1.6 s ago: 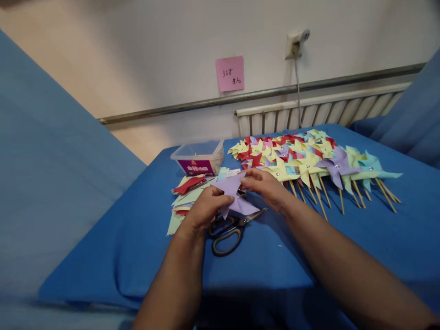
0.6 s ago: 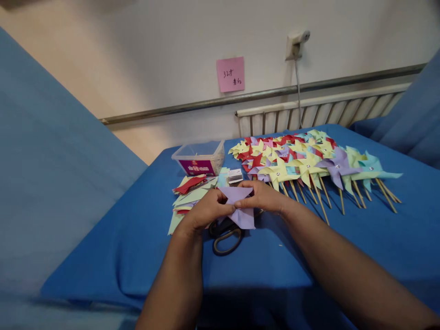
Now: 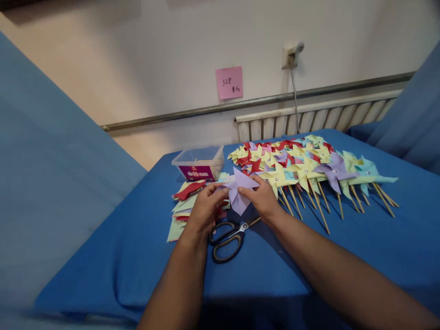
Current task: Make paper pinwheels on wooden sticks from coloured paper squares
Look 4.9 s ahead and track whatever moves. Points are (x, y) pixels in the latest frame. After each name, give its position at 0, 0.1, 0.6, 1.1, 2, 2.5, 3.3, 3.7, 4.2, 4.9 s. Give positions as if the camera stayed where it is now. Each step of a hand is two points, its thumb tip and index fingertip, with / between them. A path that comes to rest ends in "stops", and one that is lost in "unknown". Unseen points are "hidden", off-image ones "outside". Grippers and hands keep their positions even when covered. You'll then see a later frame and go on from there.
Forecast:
purple paper pinwheel head: (239, 187) (239, 185) (236, 189) (227, 187) (226, 186) (228, 186) (230, 188) (229, 188) (230, 188) (236, 196)
left hand: (231, 191)/(228, 187) (232, 190)/(231, 190) (237, 192)/(234, 194) (227, 189)/(223, 191) (227, 189)/(225, 187) (230, 190)/(227, 190) (235, 192)/(233, 193) (235, 193)/(233, 194) (235, 193)/(233, 194) (235, 200)/(233, 201)
right hand: (238, 189)/(242, 182) (240, 186)/(244, 181) (237, 189)/(243, 183) (242, 192)/(247, 171) (231, 200)/(228, 198) (235, 194)/(233, 196) (237, 191)/(239, 197) (236, 193)/(239, 198) (238, 193)/(240, 198) (238, 190)/(239, 182)

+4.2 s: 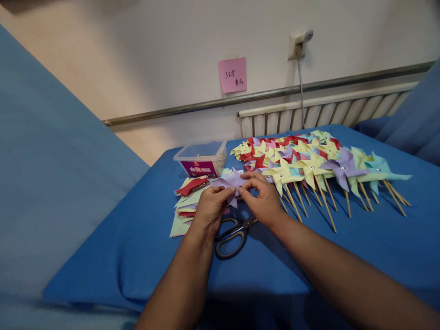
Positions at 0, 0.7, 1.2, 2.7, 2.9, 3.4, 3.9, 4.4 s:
purple paper pinwheel head: (233, 184) (239, 192) (238, 189) (225, 182) (228, 183) (232, 183) stops
left hand: (238, 189)/(236, 190) (239, 197)/(236, 197) (239, 195)/(235, 197) (226, 183)/(223, 178) (229, 185)/(227, 180) (236, 187)/(232, 184) stops
right hand: (241, 189)/(243, 194) (241, 186)/(242, 178) (238, 191)/(242, 179) (240, 195)/(233, 188) (236, 191)/(236, 191) (242, 187)/(243, 192) stops

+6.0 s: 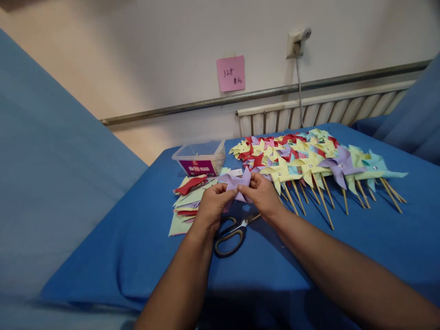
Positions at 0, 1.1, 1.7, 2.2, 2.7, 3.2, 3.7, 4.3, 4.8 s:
purple paper pinwheel head: (237, 185) (221, 177) (222, 177) stops
left hand: (240, 190)/(233, 195) (222, 180)/(217, 180) (223, 181)/(218, 180) stops
right hand: (237, 186)/(242, 178) (237, 196)/(236, 195) (238, 197)/(237, 195) (239, 195)/(237, 193) stops

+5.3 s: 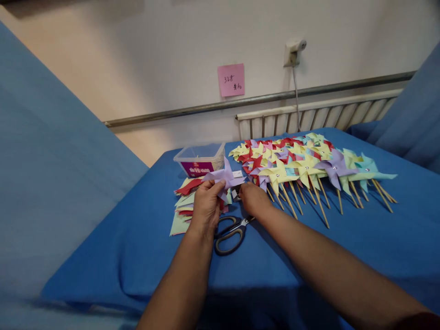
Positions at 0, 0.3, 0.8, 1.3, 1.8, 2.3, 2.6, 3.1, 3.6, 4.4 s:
right hand: (242, 194)/(241, 193) (239, 193)/(242, 192) (237, 196)/(238, 198) (237, 208)/(242, 210) (235, 209)/(241, 212) (240, 214)/(239, 215) (243, 212)/(241, 214) (240, 211)/(240, 214) (245, 209)/(242, 212) (241, 209)/(239, 212)

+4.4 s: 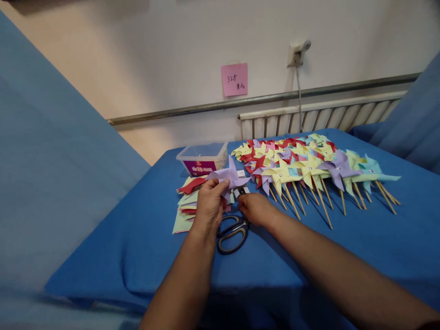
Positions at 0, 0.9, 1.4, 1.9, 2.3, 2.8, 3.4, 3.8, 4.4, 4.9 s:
small metal pin: hidden hidden (243, 207) hidden hidden hidden hidden hidden hidden (237, 199)
right hand: (243, 208)/(241, 211) (247, 207)/(244, 209) (252, 204)/(248, 204) (245, 208)/(244, 209) (245, 211)/(244, 215) (246, 208)/(245, 208) (247, 209)/(243, 210) (247, 207)/(243, 207) (248, 210)/(241, 207) (242, 202)/(237, 203)

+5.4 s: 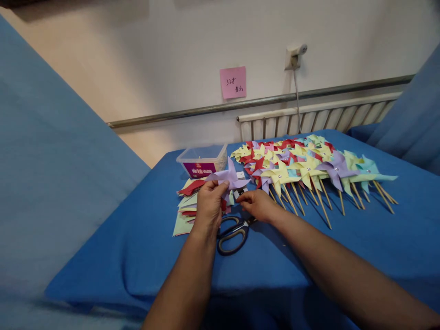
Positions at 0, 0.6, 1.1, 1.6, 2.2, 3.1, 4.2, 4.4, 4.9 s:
purple paper pinwheel head: (230, 178) (230, 178) (228, 177) (229, 178) (239, 179) stops
small metal pin: (236, 201) (238, 200) (239, 191) (249, 177) (241, 184) stops
left hand: (231, 182)/(225, 183) (230, 181)/(224, 183) (227, 181)/(222, 183) (228, 182)/(225, 181) (238, 187)/(237, 187) (238, 186)/(235, 188) (241, 187)/(237, 190) stops
right hand: (242, 205)/(235, 203) (238, 202)/(238, 205) (239, 195)/(240, 194) (250, 179)/(251, 177) (245, 187)/(241, 187) stops

